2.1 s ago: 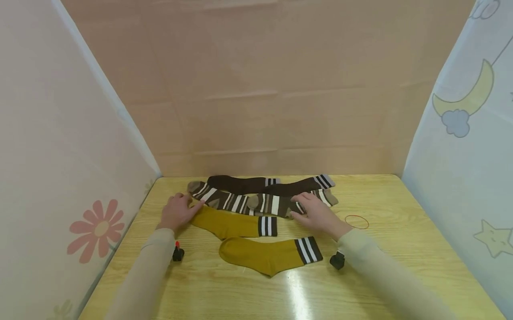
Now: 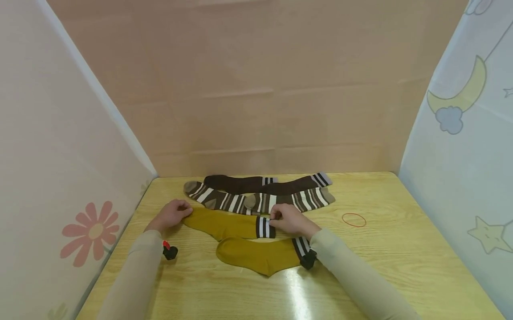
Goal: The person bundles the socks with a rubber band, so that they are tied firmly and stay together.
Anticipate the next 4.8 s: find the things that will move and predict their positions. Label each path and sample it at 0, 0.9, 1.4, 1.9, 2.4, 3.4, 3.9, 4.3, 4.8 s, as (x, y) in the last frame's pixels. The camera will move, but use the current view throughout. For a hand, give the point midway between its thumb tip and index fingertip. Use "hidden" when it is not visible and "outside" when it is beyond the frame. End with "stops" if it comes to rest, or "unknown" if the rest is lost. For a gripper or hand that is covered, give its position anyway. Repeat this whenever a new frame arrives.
mustard sock with striped cuff: (228, 226) (230, 223) (236, 215) (246, 215) (257, 216) (266, 240) (265, 250) stops
left hand: (193, 213) (191, 214) (195, 209) (203, 208) (211, 210) (218, 235) (218, 245) (221, 247) (227, 245)
right hand: (275, 224) (277, 218) (284, 202) (297, 201) (312, 202) (325, 223) (320, 236) (319, 240) (314, 239)

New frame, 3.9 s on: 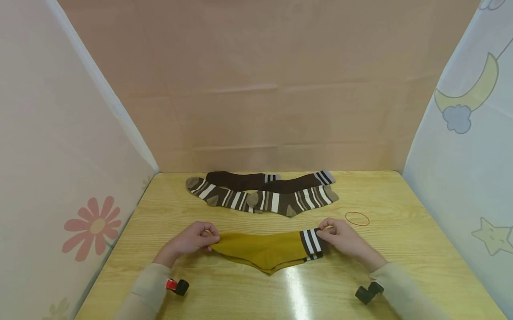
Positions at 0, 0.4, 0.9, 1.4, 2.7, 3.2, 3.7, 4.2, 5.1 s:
mustard sock with striped cuff: (267, 248) (267, 250) (267, 249) (266, 250) (260, 235) stops
mustard sock with striped cuff: (269, 271) (269, 271) (269, 271) (269, 271) (261, 254) stops
left hand: (221, 243) (223, 244) (229, 242) (230, 244) (224, 224) (225, 221) (233, 209) (253, 203) (257, 199)
right hand: (323, 235) (321, 239) (316, 238) (316, 237) (308, 225) (306, 221) (317, 204) (329, 192) (330, 191)

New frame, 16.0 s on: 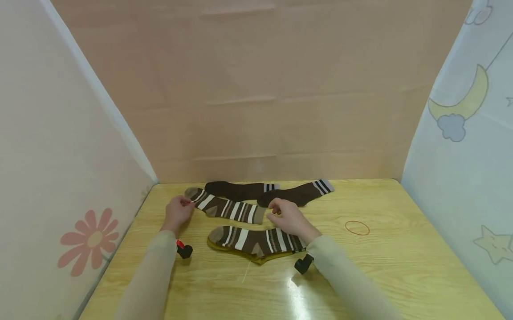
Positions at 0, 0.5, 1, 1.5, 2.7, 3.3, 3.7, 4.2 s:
brown and white striped sock: (218, 206) (218, 206) (218, 206) (218, 206) (220, 211) (223, 212) (225, 212) (231, 210)
right hand: (272, 214) (264, 214) (262, 213) (262, 215) (268, 216) (270, 209) (273, 206) (281, 203)

